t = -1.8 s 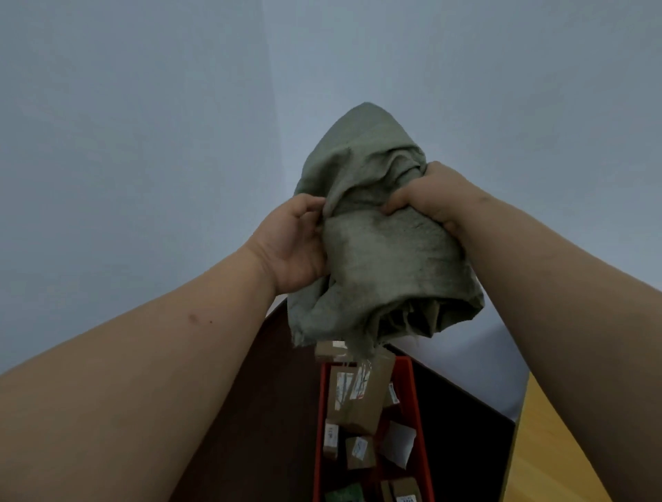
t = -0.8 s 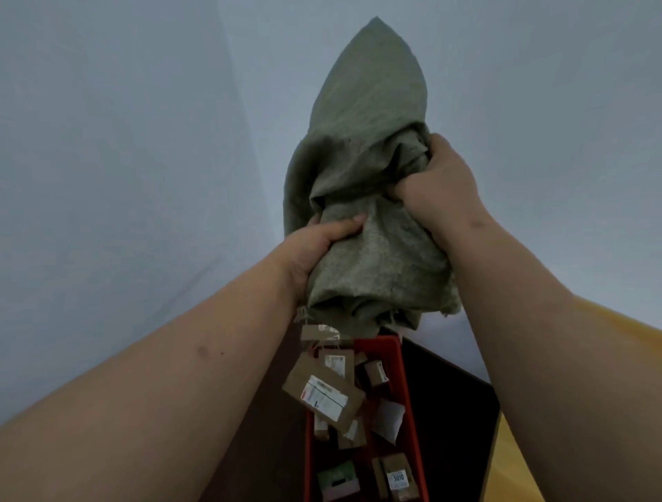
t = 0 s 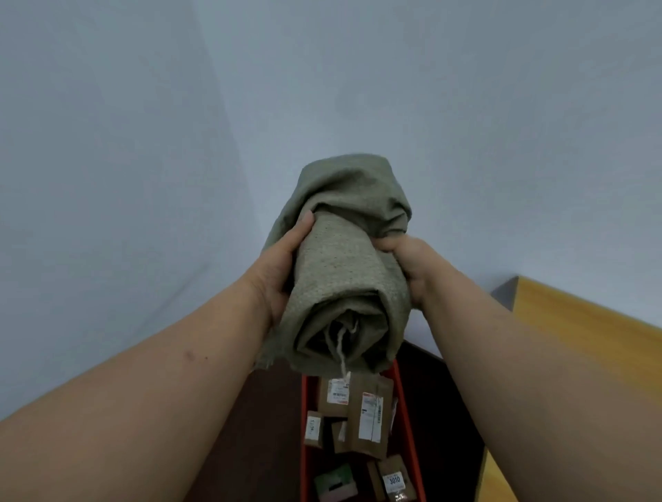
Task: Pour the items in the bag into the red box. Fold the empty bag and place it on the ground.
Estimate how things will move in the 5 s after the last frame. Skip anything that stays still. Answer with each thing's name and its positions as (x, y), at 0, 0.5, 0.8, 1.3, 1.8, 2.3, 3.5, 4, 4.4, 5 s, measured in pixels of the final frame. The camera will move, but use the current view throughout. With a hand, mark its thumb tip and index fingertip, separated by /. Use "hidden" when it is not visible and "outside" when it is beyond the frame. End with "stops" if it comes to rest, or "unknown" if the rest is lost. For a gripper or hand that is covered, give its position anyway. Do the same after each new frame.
green woven sack: (341, 259) (332, 261) (337, 237) (290, 267) (192, 220) (159, 247) (177, 384) (204, 395) (207, 392) (195, 390)
left hand: (318, 217)/(342, 239) (342, 262)/(326, 254) (263, 228)/(249, 242) (230, 234)/(261, 253) (151, 212)/(166, 229) (73, 272)/(147, 290) (129, 393)/(129, 385) (173, 409)/(175, 409) (172, 400)/(161, 401) (174, 401)/(153, 404)
right hand: (358, 244)/(356, 238) (317, 237)/(353, 236) (361, 238)/(394, 210) (278, 260)/(279, 262) (240, 264)/(283, 291) (184, 256)/(176, 246) (186, 350)/(189, 346) (209, 365)/(216, 356) (204, 386)/(207, 366) (200, 381)/(207, 366)

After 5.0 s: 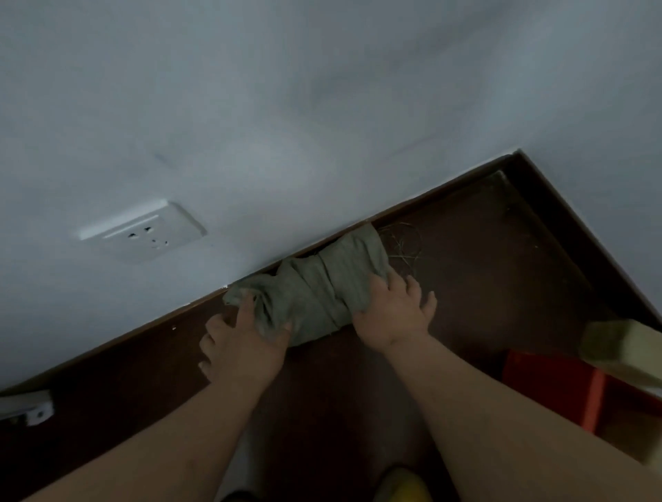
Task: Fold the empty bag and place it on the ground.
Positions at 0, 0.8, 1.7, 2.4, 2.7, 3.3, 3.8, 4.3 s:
green woven sack: (313, 288) (329, 295) stops

